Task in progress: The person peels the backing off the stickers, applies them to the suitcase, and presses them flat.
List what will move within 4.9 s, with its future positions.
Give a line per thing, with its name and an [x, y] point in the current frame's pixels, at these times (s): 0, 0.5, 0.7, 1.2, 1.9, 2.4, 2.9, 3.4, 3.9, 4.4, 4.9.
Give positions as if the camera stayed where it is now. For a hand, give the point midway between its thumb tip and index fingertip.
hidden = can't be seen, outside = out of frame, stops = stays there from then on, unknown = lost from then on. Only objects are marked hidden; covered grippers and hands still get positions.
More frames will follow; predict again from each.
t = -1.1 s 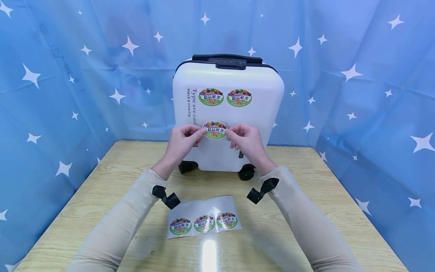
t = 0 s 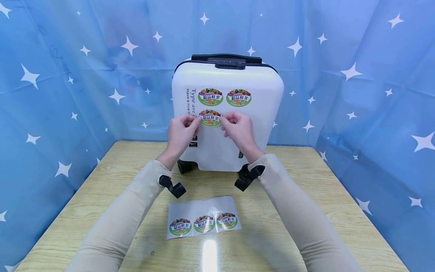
left hand: [205, 120] [207, 119] [207, 118] [207, 118] [205, 120] [209, 116] [208, 122] [208, 137] [209, 152] [210, 159] [211, 164]
right hand: [226, 119] [226, 116] [226, 116] [226, 116] [225, 121] [218, 115] [215, 113] [216, 120] [212, 113] [211, 119] [205, 114]

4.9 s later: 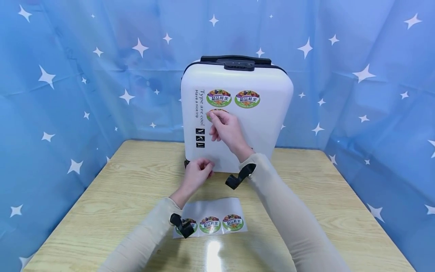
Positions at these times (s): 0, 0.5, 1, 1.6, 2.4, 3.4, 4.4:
left hand: [218, 165] [221, 169] [221, 172] [221, 176] [216, 185] [193, 206] [183, 221]
right hand: [213, 115] [217, 124] [228, 119] [232, 138] [230, 162] [218, 194] [201, 225]

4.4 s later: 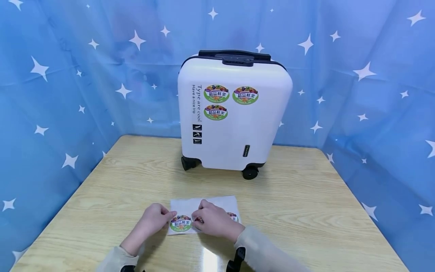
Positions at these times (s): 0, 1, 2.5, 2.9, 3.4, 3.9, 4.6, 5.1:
oval fruit sticker: [181, 223] [188, 216] hidden hidden [206, 195] [207, 198] [209, 198] [211, 198]
white sticker backing sheet: [205, 215] [210, 213] [217, 197] [216, 194] [222, 193] [219, 190] [214, 192] [213, 194]
left hand: [178, 218] [185, 206] [203, 194] [204, 194] [205, 192] [201, 192] [194, 192] [190, 194]
right hand: [197, 222] [202, 218] [202, 201] [205, 200] [210, 200] [214, 199] [219, 197] [223, 196]

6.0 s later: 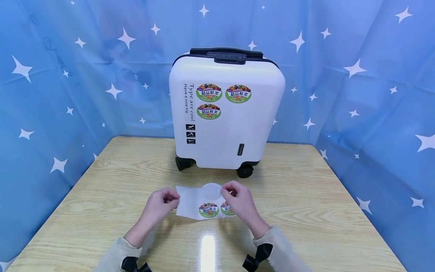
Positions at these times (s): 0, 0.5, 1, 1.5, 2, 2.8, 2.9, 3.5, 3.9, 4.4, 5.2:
oval fruit sticker: [211, 191] [215, 184] [218, 175] [220, 165] [218, 163] [219, 164] [219, 163] [217, 155] [218, 156] [220, 157] [226, 162]
left hand: [183, 200] [190, 195] [204, 186] [211, 174] [214, 170] [217, 171] [219, 171] [221, 168] [224, 169] [225, 170] [222, 156]
right hand: [226, 190] [231, 185] [234, 176] [236, 167] [234, 165] [231, 165] [231, 164] [233, 167] [232, 167] [235, 165] [242, 169]

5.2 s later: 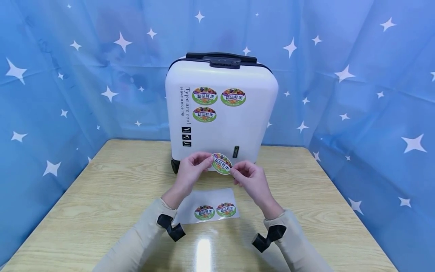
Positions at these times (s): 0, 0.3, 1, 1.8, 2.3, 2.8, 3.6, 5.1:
oval fruit sticker: [222, 163] [225, 162] [228, 163] [231, 150] [231, 142] [233, 135] [234, 124] [232, 117]
left hand: [217, 158] [218, 158] [222, 160] [225, 149] [225, 142] [227, 135] [228, 123] [226, 118]
right hand: [237, 171] [240, 169] [244, 164] [247, 152] [248, 145] [250, 138] [251, 125] [249, 118]

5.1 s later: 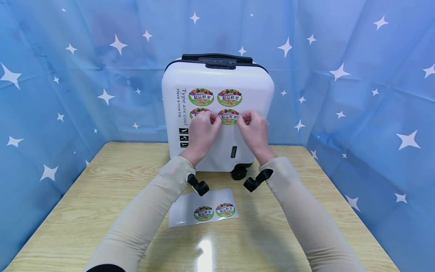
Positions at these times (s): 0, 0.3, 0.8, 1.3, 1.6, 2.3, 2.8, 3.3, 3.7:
left hand: [223, 118] [222, 118] [221, 118] [224, 117] [226, 117] [226, 127] stops
right hand: [245, 117] [245, 118] [248, 119] [247, 118] [243, 117] [238, 128] [240, 126] [243, 122] [241, 128]

